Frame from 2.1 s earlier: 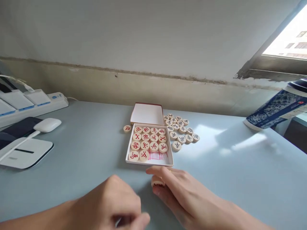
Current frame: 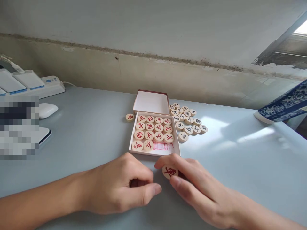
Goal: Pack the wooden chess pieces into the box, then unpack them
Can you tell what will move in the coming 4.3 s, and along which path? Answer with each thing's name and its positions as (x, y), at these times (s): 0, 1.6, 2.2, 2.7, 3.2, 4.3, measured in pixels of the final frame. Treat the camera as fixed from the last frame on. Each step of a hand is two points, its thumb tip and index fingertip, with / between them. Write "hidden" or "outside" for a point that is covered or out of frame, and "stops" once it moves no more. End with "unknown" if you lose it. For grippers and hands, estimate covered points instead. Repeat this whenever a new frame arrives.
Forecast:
round wooden chess piece with red character: (170, 171) hidden (124, 120) stops
round wooden chess piece with red character: (168, 137) (169, 136) (168, 137) (168, 137) (168, 139) (117, 137)
right hand: (168, 173)/(158, 174) (165, 158)/(161, 146) (168, 155)/(161, 146) (171, 156)/(160, 147) (167, 155)/(159, 148) (167, 161)/(161, 155)

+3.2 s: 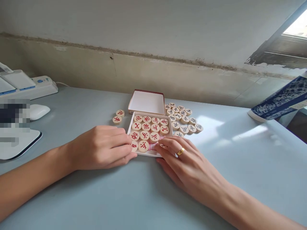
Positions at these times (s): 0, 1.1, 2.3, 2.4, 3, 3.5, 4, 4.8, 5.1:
round wooden chess piece with red character: (163, 139) (109, 138) (113, 113) stops
round wooden chess piece with red character: (154, 137) (154, 137) (156, 138) (156, 138) (149, 156) (151, 167) (154, 178) (157, 175) (150, 188)
left hand: (132, 151)/(124, 157) (116, 129)/(99, 136) (131, 172)/(110, 187) (139, 181)/(116, 195) (160, 174)/(144, 192) (153, 174)/(137, 187) (148, 184)/(149, 180) (144, 176)/(155, 177) (145, 183)/(156, 178)
right hand: (162, 156)/(154, 148) (161, 161)/(155, 155) (155, 161)/(149, 143) (154, 160)/(149, 142) (158, 183)/(151, 178) (168, 172)/(164, 176) (151, 180)/(160, 192) (159, 177)/(160, 184) (153, 182)/(159, 200)

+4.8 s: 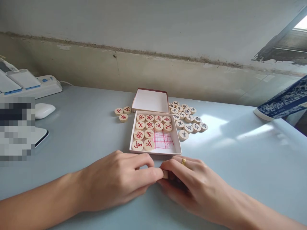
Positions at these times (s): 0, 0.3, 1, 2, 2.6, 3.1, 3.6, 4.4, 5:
round wooden chess piece with red character: (164, 174) (157, 186) (110, 107) stops
round wooden chess piece with red character: (149, 134) (149, 134) (149, 134) (149, 134) (151, 130) (152, 131) (155, 179) (154, 170) (154, 168)
left hand: (150, 174)/(161, 175) (152, 181)/(163, 176) (111, 109)/(112, 106) (135, 133)/(135, 133) (139, 145)/(131, 153) (139, 145)/(128, 153) (150, 171)/(138, 177) (148, 176)/(144, 177) (156, 176)/(141, 182)
right hand: (165, 175)/(166, 182) (160, 180)/(166, 198) (162, 159)/(155, 141) (166, 145)/(162, 145) (154, 141)/(150, 138) (157, 134)/(152, 137) (159, 178)/(146, 168) (157, 175)/(155, 178) (160, 179)/(153, 175)

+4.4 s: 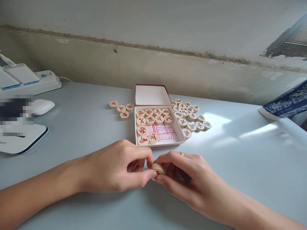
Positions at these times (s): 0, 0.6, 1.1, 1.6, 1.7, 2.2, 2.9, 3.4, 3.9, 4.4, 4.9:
round wooden chess piece with red character: (157, 170) (157, 168) (157, 167) (147, 152) (129, 115) (111, 104) (110, 106) (111, 107) stops
round wooden chess piece with red character: (153, 137) (153, 137) (153, 137) (153, 137) (153, 137) (153, 137) (153, 137) (155, 138) (160, 136) (161, 137) (164, 138)
left hand: (151, 175)/(146, 176) (159, 175)/(143, 181) (159, 175)/(154, 178) (139, 159)/(146, 148) (128, 120)/(127, 116) (115, 107)/(108, 109) (117, 105)/(115, 95) (117, 101)/(121, 101) (125, 110)/(128, 110) (148, 174)/(147, 168) (147, 173)/(146, 166)
right hand: (160, 175)/(158, 178) (164, 179)/(156, 174) (168, 168)/(158, 169) (172, 164)/(162, 159) (167, 163)/(160, 145) (158, 159)/(154, 137) (159, 157)/(155, 137) (159, 157)/(155, 142) (160, 156)/(155, 141) (160, 155)/(155, 142) (160, 155)/(156, 143)

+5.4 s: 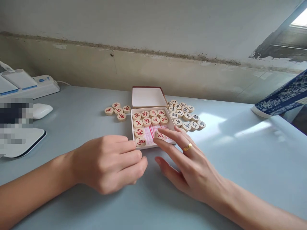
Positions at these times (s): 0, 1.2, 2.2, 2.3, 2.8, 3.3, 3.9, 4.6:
round wooden chess piece with red character: (160, 135) (156, 175) (155, 172) (156, 170) (152, 170) (156, 175) (157, 182) (157, 175)
left hand: (139, 169)/(141, 166) (164, 183)/(141, 198) (154, 182)/(149, 179) (153, 180)/(153, 171) (150, 185)/(155, 166) (155, 189)/(158, 188) (160, 194)/(170, 181) (159, 187)/(170, 171)
right hand: (161, 156)/(154, 142) (167, 174)/(156, 168) (164, 173)/(155, 173) (166, 170)/(156, 170) (162, 177)/(157, 176) (157, 182)/(153, 168) (164, 179)/(162, 186) (163, 180)/(170, 190)

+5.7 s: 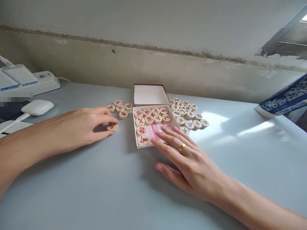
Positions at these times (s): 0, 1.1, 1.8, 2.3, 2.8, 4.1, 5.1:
round wooden chess piece with red character: (113, 127) (114, 120) stops
round wooden chess piece with red horse character: (142, 140) (142, 140) (144, 139) (145, 140) (145, 141) (154, 154) (153, 154)
left hand: (114, 126)/(118, 126) (131, 142)/(140, 140) (131, 148)/(149, 144) (130, 149)/(157, 140) (129, 147)/(153, 145) (147, 156)/(155, 151) (147, 155)/(155, 155)
right hand: (159, 163)/(152, 140) (148, 161)/(147, 133) (158, 159)/(151, 143) (165, 152)/(157, 136) (167, 158)/(157, 142) (165, 176)/(151, 164) (167, 165)/(158, 154)

